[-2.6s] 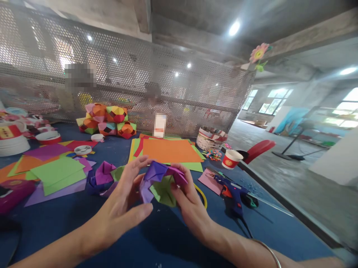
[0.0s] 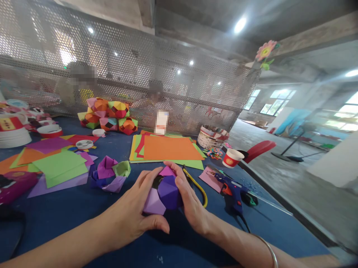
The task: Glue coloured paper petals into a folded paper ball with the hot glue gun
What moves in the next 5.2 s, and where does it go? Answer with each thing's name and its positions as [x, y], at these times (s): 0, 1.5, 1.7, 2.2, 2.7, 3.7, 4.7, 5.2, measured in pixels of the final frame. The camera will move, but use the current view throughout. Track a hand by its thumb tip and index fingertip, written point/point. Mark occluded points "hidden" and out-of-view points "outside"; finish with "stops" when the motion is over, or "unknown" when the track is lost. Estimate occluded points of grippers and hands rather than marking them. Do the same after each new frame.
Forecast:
purple and green folded paper half-ball: [163, 191] [160, 191] [159, 186] [161, 190] [158, 190] [145, 179] [146, 191] [145, 187]
left hand: [170, 221]/[165, 167] [162, 211]/[165, 170] [165, 203]/[164, 169] [169, 227]/[167, 167] [164, 203]/[169, 172] [140, 157]/[155, 160] [144, 167]/[145, 173] [143, 161]/[146, 167]
right hand: [176, 176]/[165, 163] [170, 175]/[160, 164] [179, 166]/[166, 156] [156, 196]/[163, 164] [171, 184]/[159, 168] [150, 206]/[168, 157] [136, 214]/[156, 162] [136, 221]/[161, 160]

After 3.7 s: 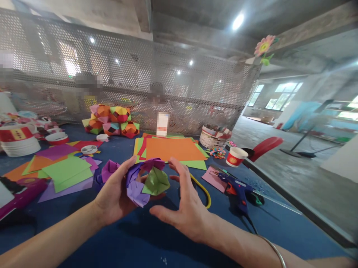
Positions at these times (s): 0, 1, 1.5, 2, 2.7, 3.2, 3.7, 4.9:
purple and green folded paper half-ball: [147, 182] [147, 193] [145, 189] [86, 140] [100, 153] [126, 165] [124, 162] [129, 166]
purple and green folded paper half-ball: [107, 174] [107, 174] [107, 174] [107, 174] [112, 179] [136, 176] [146, 170] [143, 173]
left hand: [140, 159]/[156, 162] [145, 170]/[145, 176] [143, 163]/[146, 170] [68, 122]/[86, 121] [89, 139]/[102, 141] [128, 151]/[135, 153] [129, 151]/[130, 144] [132, 153]/[136, 146]
right hand: [151, 207]/[168, 159] [138, 216]/[156, 164] [139, 223]/[159, 162] [129, 205]/[138, 171] [110, 197]/[130, 161] [142, 170]/[154, 155] [143, 181]/[160, 149] [141, 183]/[153, 151]

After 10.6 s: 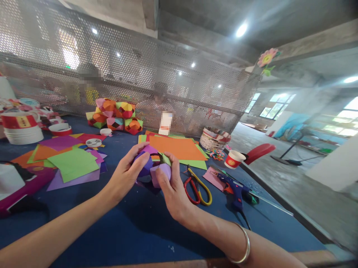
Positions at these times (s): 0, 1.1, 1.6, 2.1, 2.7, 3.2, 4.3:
purple and green folded paper half-ball: [145, 164] [147, 166] [147, 167] [143, 170] [149, 169] [151, 173] [150, 174]
left hand: [149, 152]/[150, 144] [151, 154]/[153, 149] [152, 156]/[152, 150] [149, 149]/[150, 153] [154, 151]/[156, 156] [163, 163]/[157, 155] [161, 166]/[157, 155]
right hand: [158, 168]/[163, 155] [156, 171]/[161, 157] [156, 172]/[160, 157] [157, 164]/[160, 150] [165, 163]/[164, 148] stops

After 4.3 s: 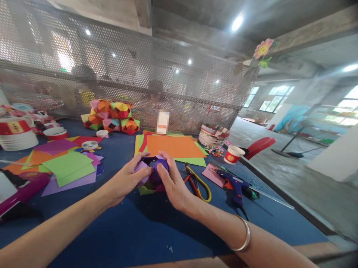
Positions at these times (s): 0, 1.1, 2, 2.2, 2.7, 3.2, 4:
purple and green folded paper half-ball: [145, 174] [145, 175] [149, 170] [149, 165] [147, 168] [147, 172] [159, 157]
purple and green folded paper half-ball: [160, 171] [159, 172] [162, 170] [163, 165] [162, 167] [162, 171] [175, 158]
left hand: [156, 165]/[152, 154] [155, 162]/[153, 155] [157, 168]/[150, 149] [157, 165]/[156, 156] [147, 150]/[158, 167] [152, 155]/[154, 151] [169, 164]/[164, 140]
right hand: [158, 164]/[157, 153] [157, 165]/[156, 154] [163, 152]/[156, 153] [168, 150]/[157, 153] [163, 153]/[157, 149] [163, 157]/[161, 149] [195, 140]/[172, 146]

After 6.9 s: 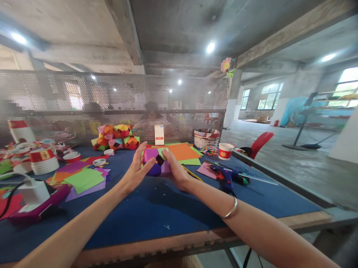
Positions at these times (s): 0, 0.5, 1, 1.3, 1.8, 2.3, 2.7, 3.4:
left hand: [155, 158]/[148, 143] [156, 161]/[154, 152] [156, 159]/[153, 150] [154, 156]/[149, 147] [156, 159]/[153, 150] [158, 166]/[155, 148] [159, 171]/[150, 144] [159, 172]/[152, 153]
right hand: [162, 149]/[156, 153] [157, 154]/[156, 155] [160, 151]/[156, 154] [159, 153]/[157, 152] [157, 158]/[157, 148] unknown

